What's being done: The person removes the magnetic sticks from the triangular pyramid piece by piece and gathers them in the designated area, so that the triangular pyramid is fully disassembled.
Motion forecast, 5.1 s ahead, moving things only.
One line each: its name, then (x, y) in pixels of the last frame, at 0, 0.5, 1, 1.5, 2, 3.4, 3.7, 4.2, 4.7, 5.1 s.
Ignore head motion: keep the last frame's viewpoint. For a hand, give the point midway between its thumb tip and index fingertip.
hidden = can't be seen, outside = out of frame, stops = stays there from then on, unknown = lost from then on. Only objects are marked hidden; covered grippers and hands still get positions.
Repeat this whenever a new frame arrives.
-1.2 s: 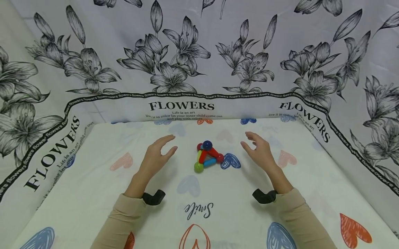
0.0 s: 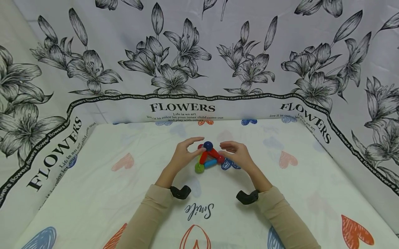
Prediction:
dark blue magnetic ball: (208, 146) (208, 146) (207, 146) (207, 146) (206, 146) (191, 147) (189, 149) (185, 152) (181, 160) (181, 162)
blue magnetic stick: hidden hidden hidden hidden hidden (197, 150) (196, 150) (193, 152) (191, 155) (191, 156)
red magnetic stick: (204, 158) (204, 158) (204, 158) (204, 158) (202, 160) (196, 159) (195, 160) (194, 162) (192, 165) (192, 167)
red magnetic stick: (214, 154) (214, 154) (215, 152) (215, 152) (215, 151) (226, 152) (228, 152) (230, 155) (231, 156) (232, 158)
left hand: (200, 145) (206, 145) (207, 145) (207, 146) (205, 146) (190, 148) (187, 150) (182, 152) (179, 160) (180, 163)
right hand: (216, 148) (210, 149) (206, 150) (206, 150) (208, 149) (223, 150) (225, 151) (228, 153) (230, 156) (231, 161)

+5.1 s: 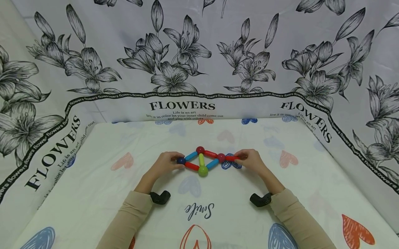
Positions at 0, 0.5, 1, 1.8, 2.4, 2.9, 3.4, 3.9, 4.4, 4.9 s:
red magnetic stick: (232, 158) (231, 159) (230, 163) hidden hidden hidden (240, 164) stops
right hand: (231, 160) (229, 159) (219, 154) (194, 151) (185, 156) (186, 160) (186, 157) (186, 155) (186, 162) (183, 167)

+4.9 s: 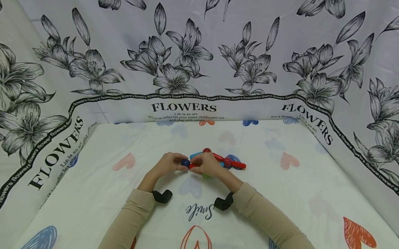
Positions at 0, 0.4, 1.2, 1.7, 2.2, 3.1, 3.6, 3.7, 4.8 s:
dark blue magnetic ball: (185, 163) (185, 163) (182, 158) (188, 150) (195, 141) (200, 136) (202, 138) stops
left hand: (183, 165) (183, 165) (179, 158) (186, 149) (191, 141) (197, 135) (200, 137) (199, 137) (195, 144)
right hand: (185, 167) (185, 167) (187, 171) (188, 171) (192, 170) (204, 162) (207, 160) (208, 160) (207, 150)

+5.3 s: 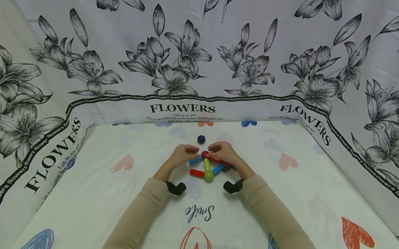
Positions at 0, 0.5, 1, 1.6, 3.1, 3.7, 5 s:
blue magnetic stick: (196, 160) (197, 159) (199, 160) (196, 160) (172, 150) (164, 148) (161, 147)
left hand: (196, 153) (197, 159) (198, 161) (195, 161) (170, 150) (163, 148) (158, 146)
right hand: (203, 152) (200, 154) (201, 156) (201, 156) (206, 154) (206, 165) (206, 180)

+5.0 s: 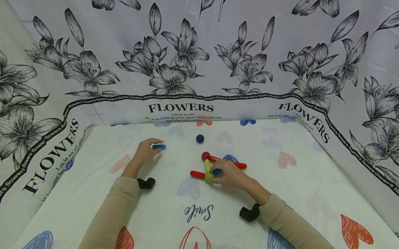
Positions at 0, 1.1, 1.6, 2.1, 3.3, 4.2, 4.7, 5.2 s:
red magnetic stick: (198, 174) (198, 174) (198, 174) (198, 174) (198, 176) (189, 178) (179, 172) (170, 166)
left hand: (157, 146) (178, 165) (188, 171) (196, 177) (196, 179) (187, 180) (177, 174) (167, 168)

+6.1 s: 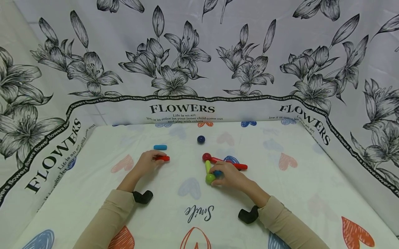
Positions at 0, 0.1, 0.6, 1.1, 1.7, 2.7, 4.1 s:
red magnetic stick: (163, 158) (162, 158) (159, 155) stops
left hand: (160, 159) (159, 158) (156, 155) (155, 153) (154, 153) (171, 160) (202, 163)
right hand: (205, 181) (205, 181) (205, 181) (207, 183) (208, 185) (210, 178) (207, 165)

